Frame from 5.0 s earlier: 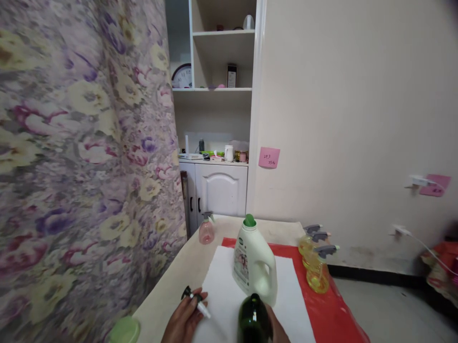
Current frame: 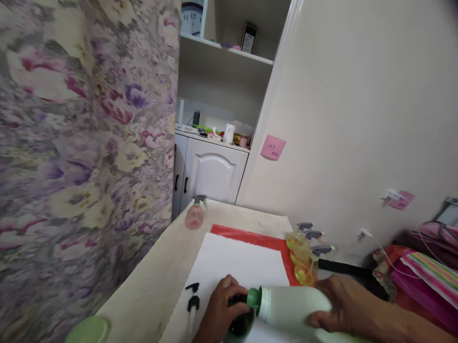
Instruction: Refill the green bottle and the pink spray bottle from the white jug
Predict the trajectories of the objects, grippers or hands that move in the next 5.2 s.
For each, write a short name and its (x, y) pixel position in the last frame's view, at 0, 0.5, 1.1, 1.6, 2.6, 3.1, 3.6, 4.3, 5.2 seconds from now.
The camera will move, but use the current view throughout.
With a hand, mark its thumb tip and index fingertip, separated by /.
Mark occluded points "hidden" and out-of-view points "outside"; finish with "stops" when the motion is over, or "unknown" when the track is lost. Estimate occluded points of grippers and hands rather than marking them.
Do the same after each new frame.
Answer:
white jug with green spout: (309, 315) (312, 317) (314, 315) (316, 317) (317, 319) (317, 318) (318, 319) stops

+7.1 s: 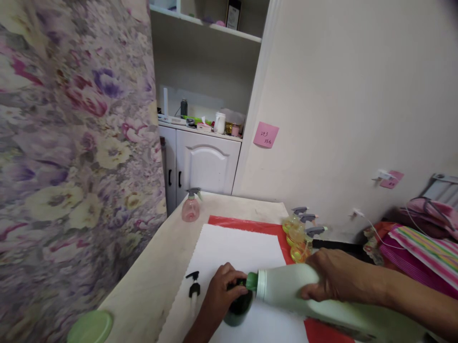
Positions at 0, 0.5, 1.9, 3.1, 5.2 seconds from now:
white jug with green spout: (313, 294) (313, 294) (315, 294) (309, 299) (252, 242)
dark green bottle: (238, 302) (237, 302) (238, 303) (237, 301) (256, 298)
left hand: (245, 290)/(249, 281) (244, 290)/(249, 282) (245, 290)/(250, 281) (243, 289)/(246, 280) (214, 273)/(218, 273)
right hand: (306, 295)/(317, 286) (306, 294)/(316, 286) (306, 294)/(316, 286) (311, 289)/(314, 295) (259, 304)/(255, 279)

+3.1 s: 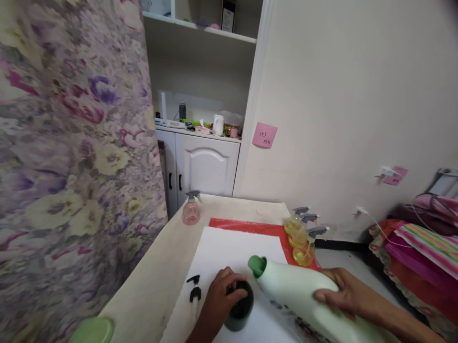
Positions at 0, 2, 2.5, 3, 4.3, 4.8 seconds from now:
white jug with green spout: (311, 303) (253, 244) stops
dark green bottle: (238, 305) (258, 301) (263, 311) (269, 321) (273, 323) (271, 327)
black pump head with tube: (194, 291) (194, 291) (205, 293) (213, 296) (303, 318) (299, 326)
left hand: (244, 293)/(247, 284) (214, 276)/(219, 277) (201, 290)/(195, 303) (209, 287)/(202, 303) (280, 314)/(270, 299) (275, 322)/(264, 300)
right hand: (313, 293)/(317, 298) (261, 308)/(257, 282) unknown

